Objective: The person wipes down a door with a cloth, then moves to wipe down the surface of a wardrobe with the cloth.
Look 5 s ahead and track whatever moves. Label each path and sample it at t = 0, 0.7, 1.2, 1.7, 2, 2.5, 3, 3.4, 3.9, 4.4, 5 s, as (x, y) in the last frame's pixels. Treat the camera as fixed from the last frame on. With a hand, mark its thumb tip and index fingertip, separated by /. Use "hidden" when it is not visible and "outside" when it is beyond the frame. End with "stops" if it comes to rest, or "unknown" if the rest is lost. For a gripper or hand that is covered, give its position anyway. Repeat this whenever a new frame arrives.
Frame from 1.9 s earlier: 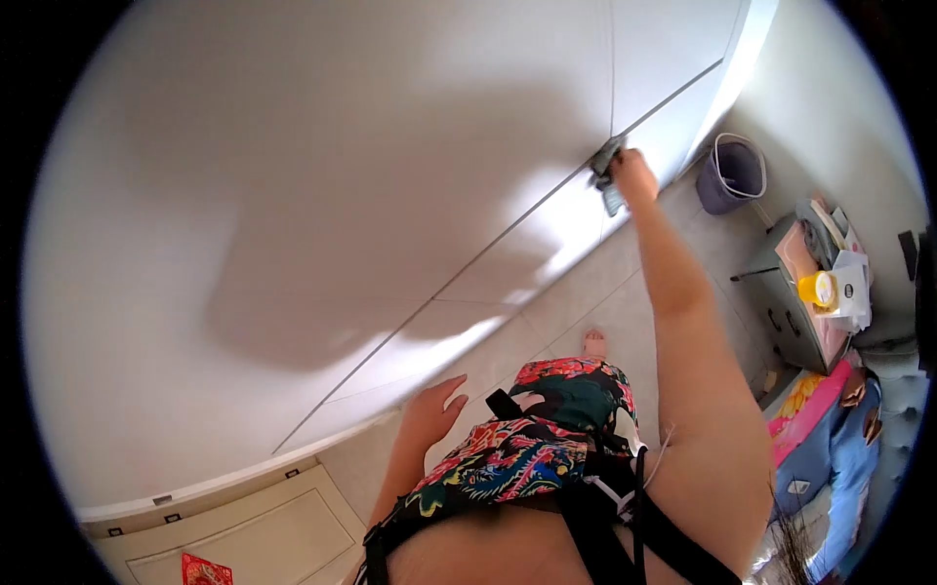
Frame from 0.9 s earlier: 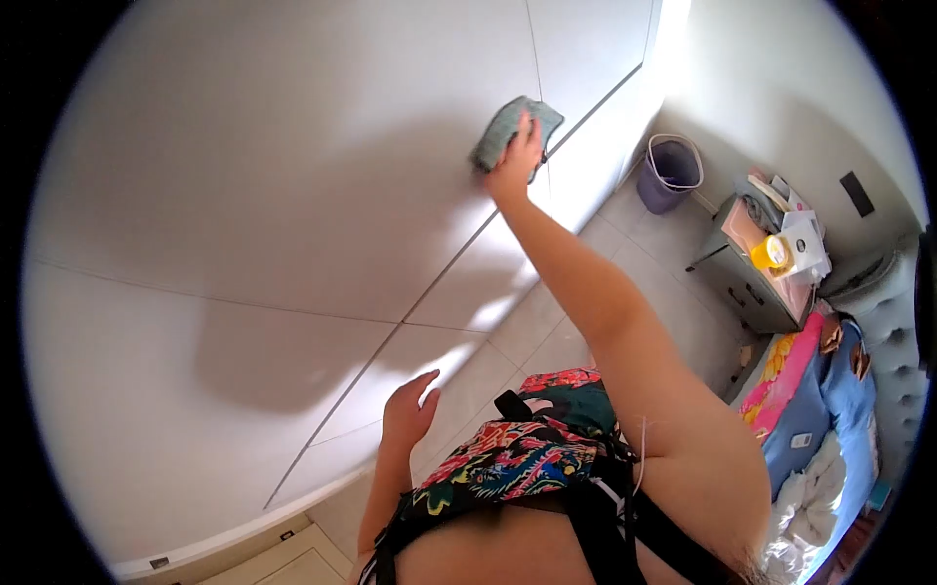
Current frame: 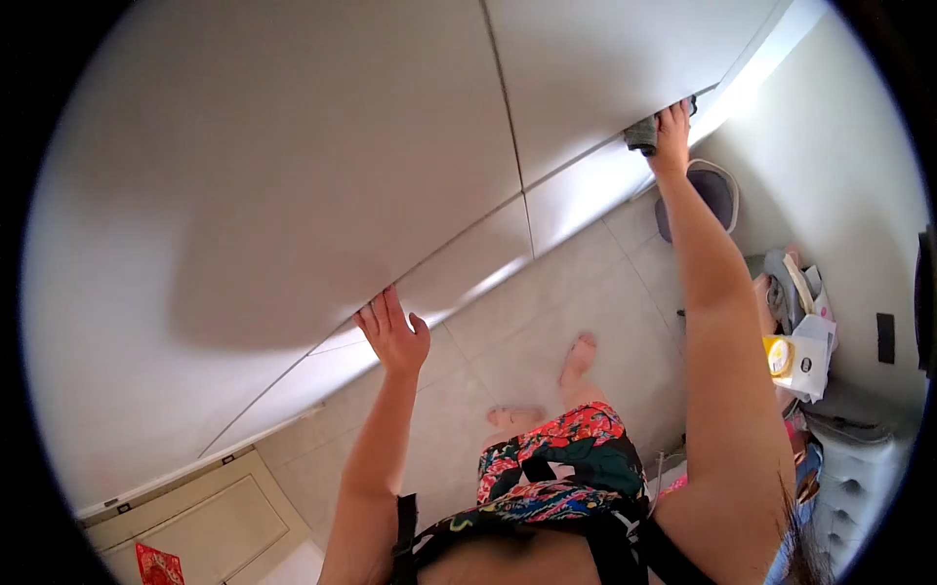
gray-green cleaning cloth: (651, 130) (618, 146) (588, 186) (639, 163) (549, 210) (624, 165) (606, 190) (533, 208) (479, 208) (630, 167) (662, 106)
left hand: (409, 316)/(388, 284) (403, 286)/(384, 276) (472, 300)/(457, 293) (457, 292)/(431, 308) stops
right hand: (650, 123)/(647, 102) (622, 127)/(623, 111) (571, 182)/(582, 173) (630, 161)/(637, 157) (550, 216)/(539, 214) (608, 168)/(631, 160) (613, 186)/(619, 174) (532, 201)/(516, 207) (473, 207)/(463, 203) (617, 154)/(623, 140) (649, 95)/(657, 81)

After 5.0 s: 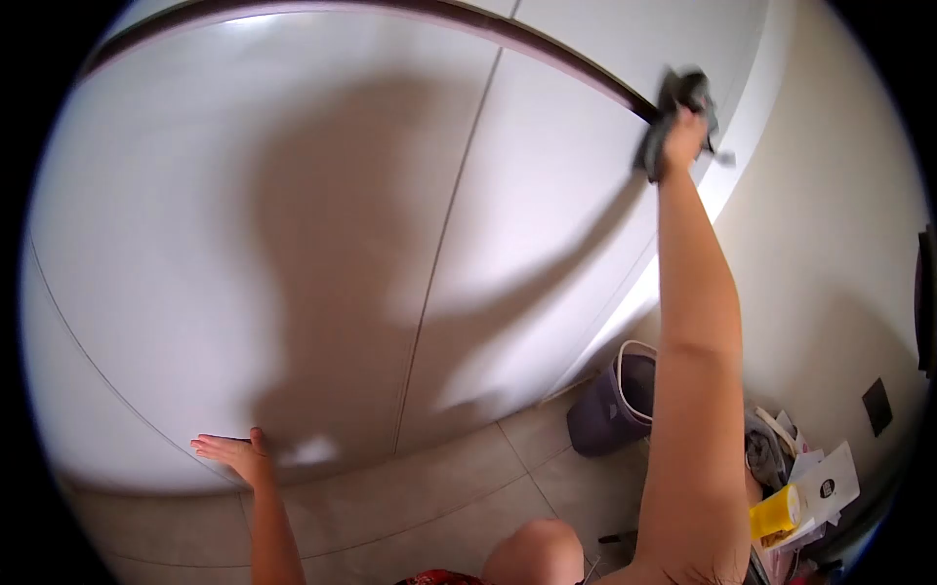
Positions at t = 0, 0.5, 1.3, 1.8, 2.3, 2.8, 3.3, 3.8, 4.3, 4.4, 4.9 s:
gray-green cleaning cloth: (678, 123) (496, 5) (517, 175) (265, 430) (184, 260) (373, 450) (519, 371) (550, 390) (612, 319) (599, 342) (540, 408)
left hand: (252, 425)/(199, 438) (261, 426)/(202, 439) (263, 423)/(202, 434) (250, 465)/(211, 460) outside outside (501, 494)/(501, 489) (496, 503)/(497, 500) (490, 501)/(489, 499) (484, 503)/(484, 500) (476, 513)/(477, 507)
right hand: (671, 94)/(675, 91) outside (486, 137)/(526, 83) (284, 439)/(256, 435) (161, 214)/(143, 177) (372, 464)/(357, 454) (496, 359)/(516, 337) (563, 369)/(573, 355) (609, 312)/(624, 299) (596, 330)/(605, 327) (538, 389)/(542, 396)

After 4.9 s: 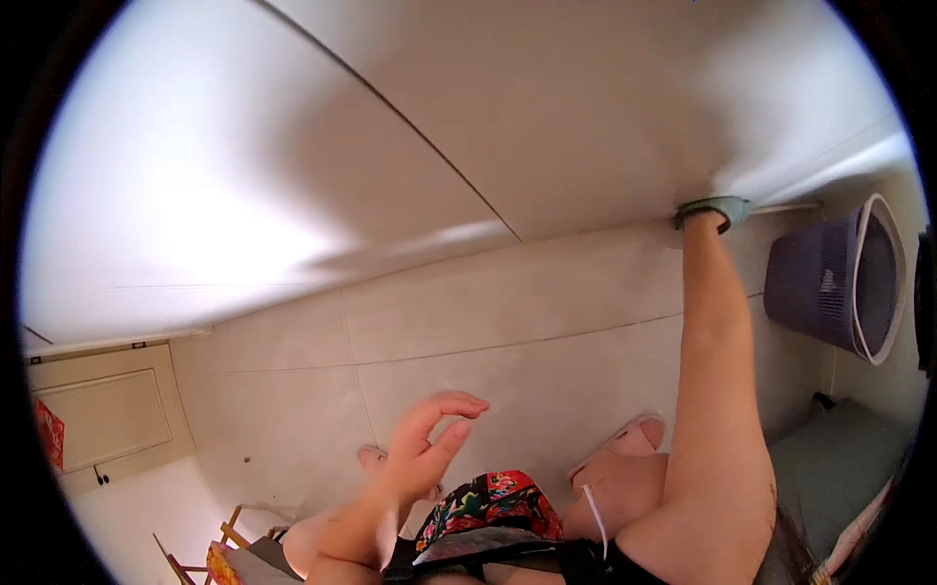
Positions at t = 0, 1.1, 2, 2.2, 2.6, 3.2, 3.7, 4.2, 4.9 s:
gray-green cleaning cloth: (713, 212) (167, 238) (229, 257) (272, 287) (311, 311) (269, 319) (240, 325) (227, 328) (147, 333)
left hand: (468, 426)/(479, 412) (368, 535)/(363, 534) (228, 488)/(222, 483) (159, 506)/(151, 501) (160, 484)/(150, 478) (132, 448)/(127, 446) (199, 447)/(196, 443) (263, 473)/(268, 476) (299, 463)/(308, 488)
right hand: (717, 181)/(720, 193) (204, 228)/(149, 156) (240, 267)/(221, 254) (77, 288)/(65, 290) (309, 306)/(299, 307) (61, 325)/(53, 324) (232, 318)/(229, 315) (240, 333)/(239, 333) (151, 336)/(151, 333)

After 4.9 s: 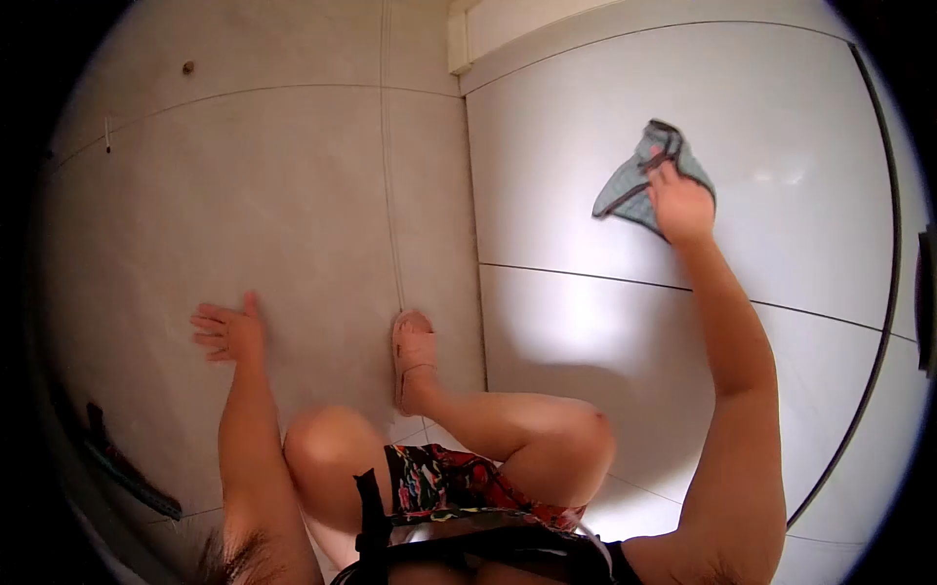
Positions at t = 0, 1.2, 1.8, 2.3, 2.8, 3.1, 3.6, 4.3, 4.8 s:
gray-green cleaning cloth: (656, 183) (904, 278) (730, 171) (804, 188) (680, 140) (658, 157) (700, 152) (609, 181) (668, 154)
right hand: (647, 193)/(646, 175) (871, 262)/(889, 238) (715, 178)/(709, 142) (802, 183)/(799, 150) (679, 146)/(667, 116) (675, 165)/(658, 124) (704, 175)/(680, 128) (623, 194)/(601, 159) (677, 163)/(657, 122)

